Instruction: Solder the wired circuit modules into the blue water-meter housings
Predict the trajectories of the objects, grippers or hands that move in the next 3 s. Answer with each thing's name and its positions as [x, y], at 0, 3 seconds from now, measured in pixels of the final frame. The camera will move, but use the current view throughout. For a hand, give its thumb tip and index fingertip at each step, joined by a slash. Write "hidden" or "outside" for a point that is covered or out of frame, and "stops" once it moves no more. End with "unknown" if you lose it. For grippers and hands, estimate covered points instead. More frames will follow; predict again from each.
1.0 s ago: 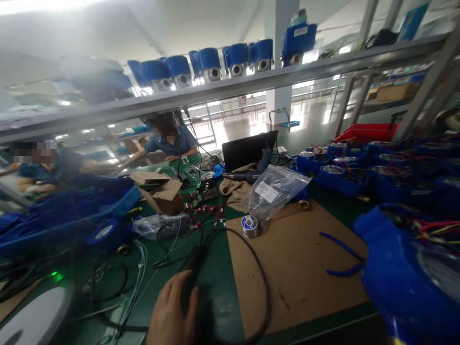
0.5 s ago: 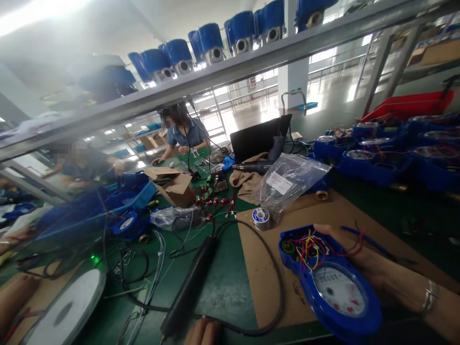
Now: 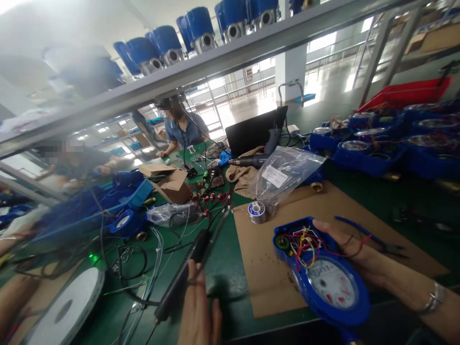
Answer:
black corded electric screwdriver: [183, 275] [208, 206]
left hand: [208, 296]/[201, 267] [317, 171]/[285, 168]

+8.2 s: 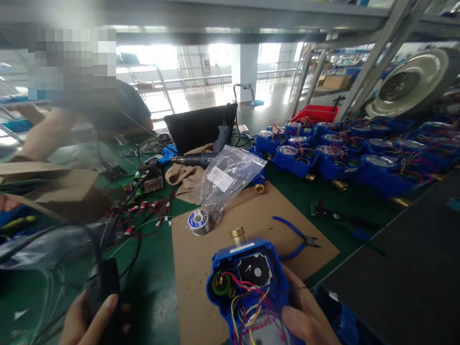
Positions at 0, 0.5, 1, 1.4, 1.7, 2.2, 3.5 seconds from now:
blue water-meter housing with wires: [252, 302] [268, 321] outside outside outside outside outside
right hand: [290, 310]/[266, 267] [304, 325]/[283, 270] outside/[293, 295] outside/[292, 296] outside/[290, 294] outside/[291, 299] outside/[284, 289]

